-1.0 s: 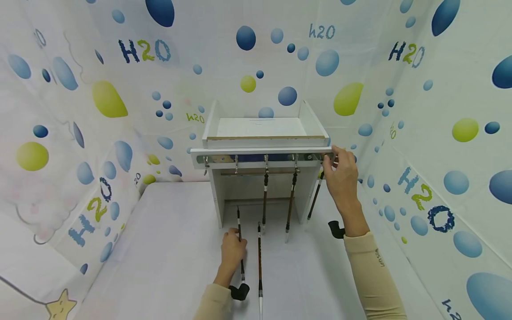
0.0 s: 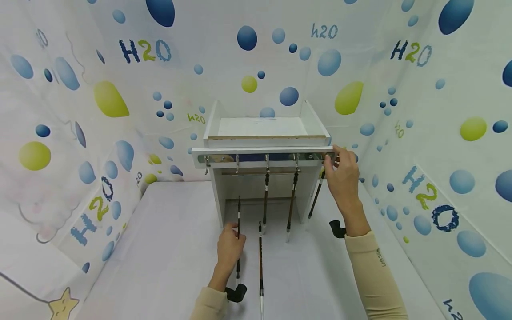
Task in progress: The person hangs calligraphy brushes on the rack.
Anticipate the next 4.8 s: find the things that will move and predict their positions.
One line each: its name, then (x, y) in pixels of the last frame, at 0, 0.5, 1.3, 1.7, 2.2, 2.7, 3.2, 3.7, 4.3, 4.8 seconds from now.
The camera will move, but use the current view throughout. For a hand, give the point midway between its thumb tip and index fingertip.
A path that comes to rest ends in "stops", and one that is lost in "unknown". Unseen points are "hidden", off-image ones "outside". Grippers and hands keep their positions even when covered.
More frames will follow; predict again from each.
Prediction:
dark-handled calligraphy brush: (238, 241) (239, 236) (237, 228) (234, 225) (232, 224) stops
left hand: (234, 230) (234, 226) (232, 218) (230, 215) (228, 214) stops

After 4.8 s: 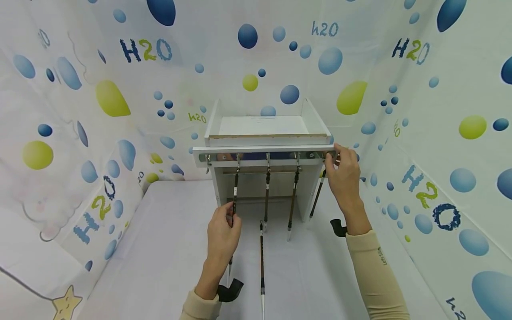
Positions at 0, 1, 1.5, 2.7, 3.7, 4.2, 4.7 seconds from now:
dark-handled calligraphy brush: (233, 220) (239, 206) (240, 200) stops
left hand: (228, 209) (234, 205) (236, 202) (235, 202) (251, 249) (255, 254) (256, 256)

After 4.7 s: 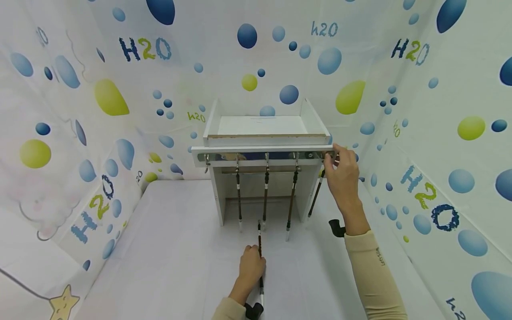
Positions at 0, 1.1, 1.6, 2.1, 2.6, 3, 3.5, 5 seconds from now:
reddish-brown calligraphy brush: (261, 264) (254, 249) (251, 242) (240, 233) (223, 223) (216, 221) (214, 221) (212, 204)
left hand: (254, 256) (248, 242) (247, 235) (236, 225) (219, 219) (211, 217) (209, 216) (209, 205)

